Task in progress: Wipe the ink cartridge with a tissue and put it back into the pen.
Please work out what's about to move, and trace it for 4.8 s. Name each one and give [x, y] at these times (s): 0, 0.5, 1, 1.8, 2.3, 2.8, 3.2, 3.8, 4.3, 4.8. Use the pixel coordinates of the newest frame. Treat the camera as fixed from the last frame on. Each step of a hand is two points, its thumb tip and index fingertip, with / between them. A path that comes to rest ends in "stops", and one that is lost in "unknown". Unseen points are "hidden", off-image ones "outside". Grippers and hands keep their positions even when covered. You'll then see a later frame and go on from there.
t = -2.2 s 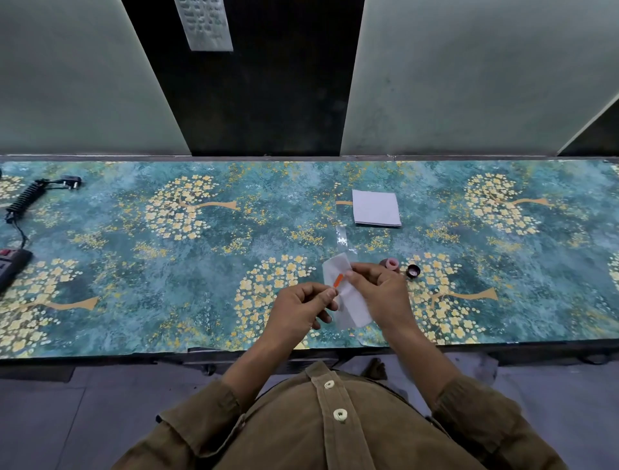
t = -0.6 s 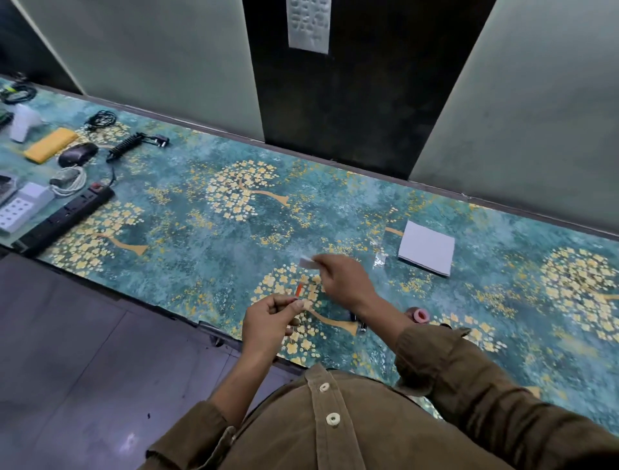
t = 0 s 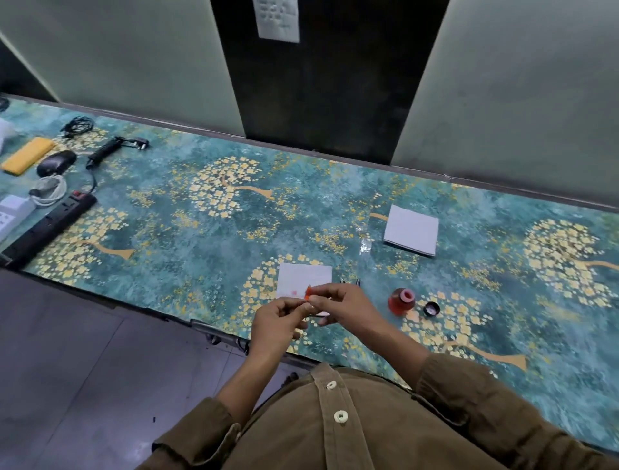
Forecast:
red ink cartridge: [309, 295] [396, 326] [411, 334] [401, 283] [382, 295] [356, 299] hidden hidden hidden hidden
black pen barrel: hidden [354, 299] [370, 310] [380, 297] [366, 308] [348, 310] [328, 320] [313, 323] [310, 324] [295, 333]
pen nib section: hidden hidden hidden hidden hidden hidden hidden [336, 279] [322, 296] [308, 308]
left hand: [308, 305]/[307, 306] [353, 302]/[356, 299] [370, 308]/[376, 306] [383, 302]/[386, 297] [370, 311]/[373, 305] [353, 313]/[355, 304] [332, 318]/[334, 310] [317, 321]/[319, 314] [317, 318]/[318, 313] [304, 326]/[305, 320]
right hand: [312, 299]/[309, 295] [404, 318]/[403, 316] [420, 330]/[418, 327] [410, 275]/[410, 271] [388, 287]/[388, 279] [368, 298]/[365, 292] [365, 302]/[361, 305] [337, 290]/[335, 283] [325, 299]/[323, 285] [305, 310]/[308, 301]

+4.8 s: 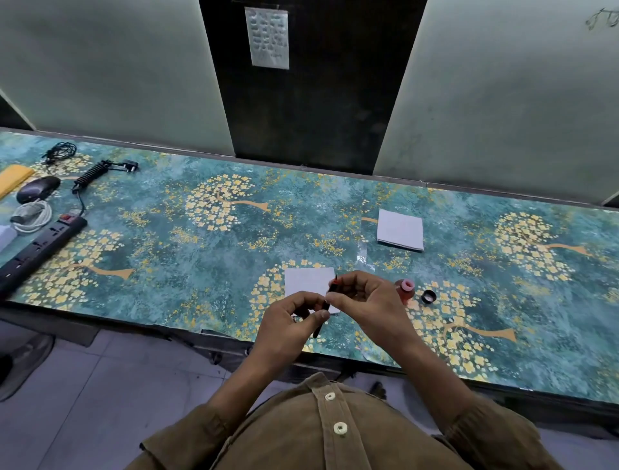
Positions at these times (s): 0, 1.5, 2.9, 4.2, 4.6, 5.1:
black pen barrel: [320, 320] [306, 295] [353, 281] [314, 294] [308, 304] [313, 319]
pen nib section: [330, 295] [338, 287] [367, 284] [318, 274] [321, 282] hidden
black pen cap: [349, 289] [349, 289] [349, 289] [348, 284] [344, 271] [334, 273]
left hand: [327, 313]/[329, 307] [329, 307]/[333, 303] [357, 301]/[360, 294] [313, 298]/[313, 293] [315, 306]/[316, 302] [324, 318]/[325, 313]
right hand: [328, 297]/[330, 288] [329, 293]/[332, 290] [358, 285]/[358, 281] [346, 291]/[352, 290] [344, 270]/[344, 270] [333, 274]/[335, 266]

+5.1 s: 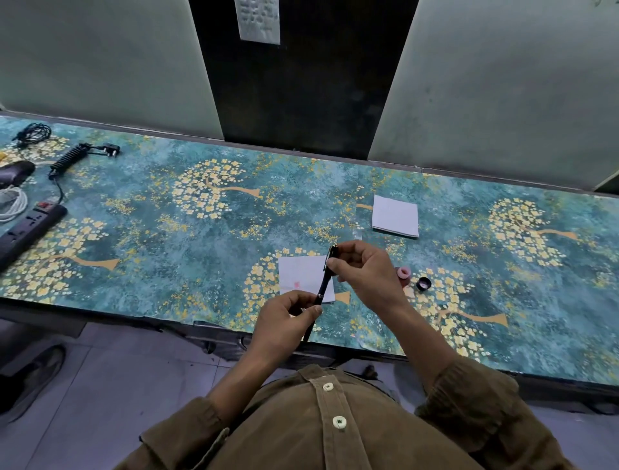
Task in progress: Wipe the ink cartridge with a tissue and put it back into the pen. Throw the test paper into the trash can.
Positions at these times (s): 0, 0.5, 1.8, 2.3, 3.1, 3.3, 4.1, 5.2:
white tissue paper: [305, 277] [305, 277] [305, 277] [305, 277] [301, 279] [301, 279] [346, 323] [503, 441]
black pen barrel: [313, 314] [314, 319] [347, 279] [348, 274] stops
black pen cap: [331, 262] [329, 273] [348, 250] stops
left hand: [320, 308]/[321, 303] [317, 304]/[329, 307] [318, 278]/[317, 279] [283, 280]/[285, 282] [287, 291]/[288, 289] [282, 283]/[271, 276] [337, 325]/[334, 318] [516, 431]/[521, 435]
right hand: [329, 263]/[331, 255] [327, 284]/[319, 270] [344, 264]/[352, 262] [333, 271]/[338, 269] [331, 297]/[335, 303] [337, 305]/[342, 311] [355, 323]/[353, 318] [511, 467]/[507, 461]

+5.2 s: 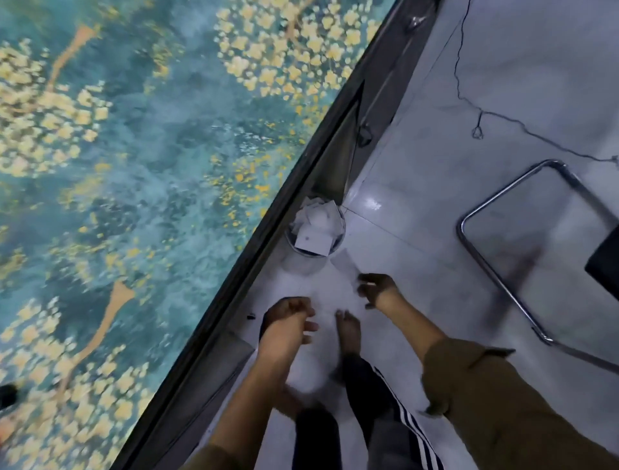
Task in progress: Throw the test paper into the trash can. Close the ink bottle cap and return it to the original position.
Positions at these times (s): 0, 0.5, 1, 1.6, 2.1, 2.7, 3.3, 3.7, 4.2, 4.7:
white tissue paper: [345, 268] [320, 237] [320, 237] hidden hidden hidden hidden hidden hidden hidden
black ink bottle cap: [6, 396] [6, 396] [6, 396] [6, 396] outside outside outside outside outside outside
left hand: [308, 308]/[313, 306] [292, 317]/[297, 317] [260, 369]/[268, 363] outside outside outside stops
right hand: [360, 290]/[359, 282] [334, 265]/[330, 263] [311, 303]/[305, 305] outside outside outside outside outside outside outside

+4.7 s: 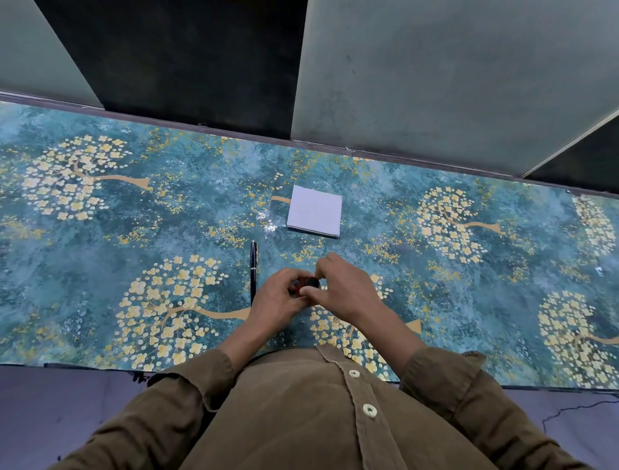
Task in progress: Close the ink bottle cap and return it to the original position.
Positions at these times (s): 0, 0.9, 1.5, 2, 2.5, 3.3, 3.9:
black pen barrel: [253, 286] [253, 286] [253, 286] [253, 286] [253, 286] [258, 275] [355, 259]
black pen cap: [253, 254] [253, 254] [253, 254] [253, 254] [253, 254] [259, 255] [356, 242]
red ink bottle: [299, 287] [300, 288] [299, 287] [300, 290] [303, 290] [309, 290] [378, 256]
black ink bottle cap: [312, 283] [312, 284] [312, 284] [313, 286] [313, 285] [314, 285] [389, 249]
left hand: [319, 296]/[313, 277] [320, 295]/[312, 280] [319, 298]/[312, 280] [317, 301]/[317, 278] [314, 298]/[317, 276] [265, 274]/[253, 270] [356, 262]/[352, 258]
right hand: [302, 286]/[319, 278] [308, 291]/[307, 277] [308, 289]/[310, 277] [309, 293]/[304, 275] [307, 293]/[312, 283] [307, 294]/[312, 281] [377, 252]/[386, 251]

